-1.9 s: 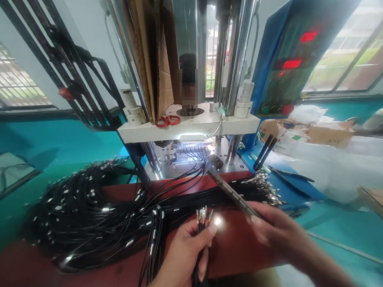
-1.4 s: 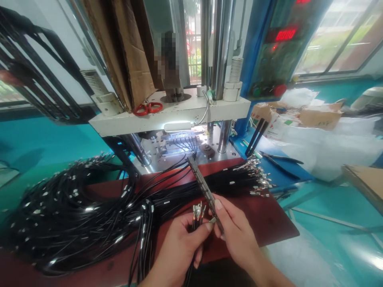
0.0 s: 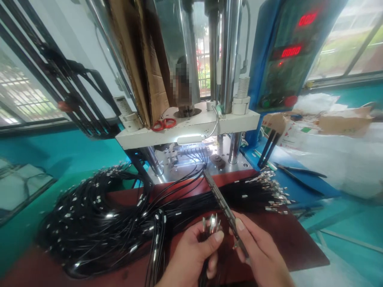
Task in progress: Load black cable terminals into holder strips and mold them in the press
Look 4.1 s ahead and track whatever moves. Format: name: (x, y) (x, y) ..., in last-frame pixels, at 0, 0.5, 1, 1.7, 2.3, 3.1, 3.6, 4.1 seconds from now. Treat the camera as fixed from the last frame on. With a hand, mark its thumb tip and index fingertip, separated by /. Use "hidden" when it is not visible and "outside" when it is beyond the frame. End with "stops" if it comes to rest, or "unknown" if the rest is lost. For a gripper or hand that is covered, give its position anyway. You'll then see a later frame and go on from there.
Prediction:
small bunch of black cables with metal terminals: (209, 235) (212, 238) (213, 240) (205, 238) (210, 243) (205, 245) (211, 246) (208, 248)
metal holder strip: (226, 211) (222, 209) (220, 206) (225, 217) (218, 213) (230, 222) (222, 222) (224, 223)
left hand: (224, 230)/(222, 232) (227, 231)/(226, 243) (227, 232)/(226, 245) (221, 228)/(219, 246) (226, 234)/(225, 251) (215, 227)/(215, 230) (226, 234)/(223, 250) (218, 229)/(218, 241)
right hand: (237, 221)/(226, 211) (235, 222)/(224, 211) (232, 229)/(224, 210) (236, 226)/(225, 216) (234, 233)/(224, 216) (245, 233)/(229, 218) (240, 237)/(226, 223) (240, 236)/(226, 223)

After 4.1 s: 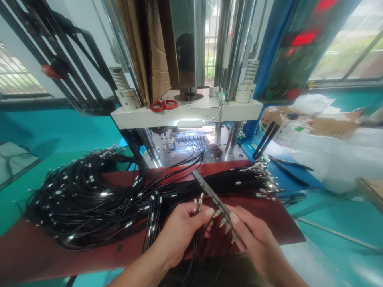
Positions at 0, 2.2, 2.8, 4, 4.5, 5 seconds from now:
small bunch of black cables with metal terminals: (202, 225) (199, 230) (201, 231) (208, 241) (209, 246) (210, 249)
metal holder strip: (218, 204) (219, 208) (217, 208) (224, 216) stops
left hand: (213, 209)/(212, 219) (206, 208)/(205, 220) (206, 204)/(204, 218) (206, 207)/(205, 220) stops
right hand: (233, 216)/(220, 204) (238, 222)/(227, 213) (230, 219)/(216, 212) (239, 222)/(227, 215) (236, 225)/(225, 218) (237, 225)/(225, 215)

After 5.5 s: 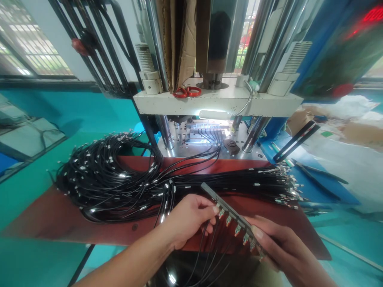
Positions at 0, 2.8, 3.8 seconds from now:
small bunch of black cables with metal terminals: (219, 246) (223, 223) (224, 240)
metal holder strip: (233, 215) (223, 213) (226, 211)
bunch of black cables with molded ends: (212, 145) (130, 138) hidden
left hand: (220, 208)/(220, 218) (131, 135)/(120, 140) (194, 208)/(202, 208)
right hand: (254, 232)/(238, 217) (212, 161)/(217, 163) (295, 244)/(283, 225)

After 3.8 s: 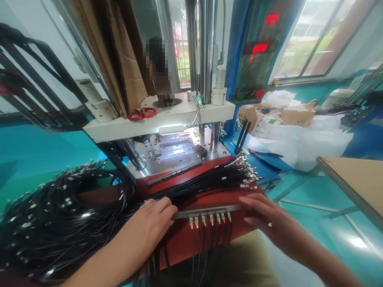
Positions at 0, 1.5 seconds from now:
small bunch of black cables with metal terminals: (209, 239) (189, 159)
metal holder strip: (206, 211) (179, 143)
left hand: (172, 220)/(180, 217) (166, 142)/(164, 139)
right hand: (257, 217)/(247, 205) (188, 135)/(189, 135)

